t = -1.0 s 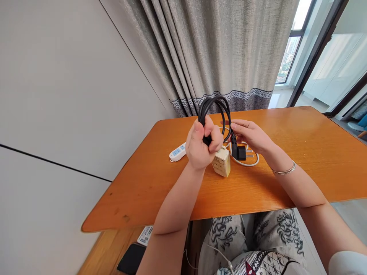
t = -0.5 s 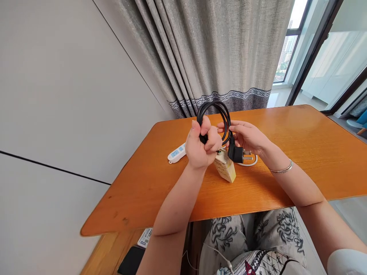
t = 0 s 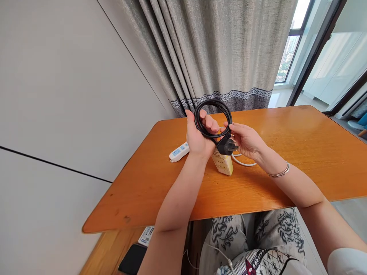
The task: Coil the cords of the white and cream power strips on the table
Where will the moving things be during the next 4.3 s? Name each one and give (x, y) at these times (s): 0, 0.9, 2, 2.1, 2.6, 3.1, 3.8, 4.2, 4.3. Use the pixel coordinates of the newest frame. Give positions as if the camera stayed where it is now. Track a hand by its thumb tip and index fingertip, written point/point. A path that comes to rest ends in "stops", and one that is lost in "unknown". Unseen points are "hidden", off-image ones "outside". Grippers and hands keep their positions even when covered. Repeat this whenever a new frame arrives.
left hand: (183, 101)/(201, 119) (191, 103)/(203, 117) (197, 106)/(207, 126) (198, 107)/(207, 126) (195, 109)/(208, 126) (201, 113)/(217, 114) (199, 111)/(221, 108) (191, 110)/(214, 107) (191, 109)/(214, 106)
right hand: (226, 125)/(224, 124) (223, 129)/(223, 127) (217, 132)/(222, 134) (219, 130)/(223, 132) (217, 136)/(219, 135) (230, 114)/(233, 122) (233, 111)/(229, 119) (223, 125)/(219, 133) (219, 132)/(217, 135)

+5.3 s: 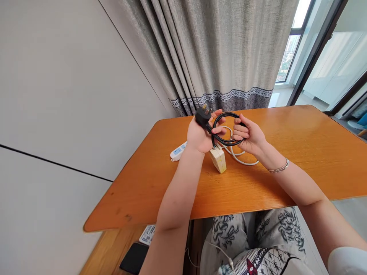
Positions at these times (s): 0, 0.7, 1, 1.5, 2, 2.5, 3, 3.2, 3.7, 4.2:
cream power strip with black cord: (218, 159) (214, 154) (215, 154) (216, 156) (216, 156) (217, 156) (218, 154) (219, 153) (234, 130) (237, 121)
left hand: (200, 109)/(221, 110) (188, 102)/(217, 108) (224, 121)/(223, 112) (231, 121)/(227, 121) (224, 111)/(221, 122) (222, 109)/(221, 121) (212, 104)/(212, 117) (209, 107)/(208, 116) (219, 118)/(216, 125) (223, 120)/(226, 123)
right hand: (236, 112)/(239, 121) (242, 117)/(244, 121) (243, 115)/(245, 121) (241, 106)/(241, 119) (237, 109)/(238, 123) (237, 108)/(237, 122) (207, 165)/(212, 136) (217, 167)/(216, 144) (240, 131)/(241, 117) (234, 121)/(237, 116)

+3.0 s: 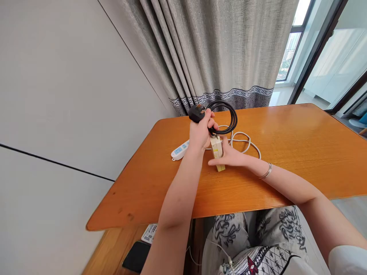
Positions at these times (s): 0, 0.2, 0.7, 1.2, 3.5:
cream power strip with black cord: (218, 154) (219, 152) (234, 129) (237, 120) (296, 119)
left hand: (212, 103)/(212, 116) (209, 106)/(208, 116) (219, 117)/(216, 124) (223, 119)/(226, 122) (227, 132)/(228, 132)
right hand: (207, 164)/(212, 136) (218, 166)/(216, 143) (240, 130)/(241, 116) (235, 120)/(237, 115) unknown

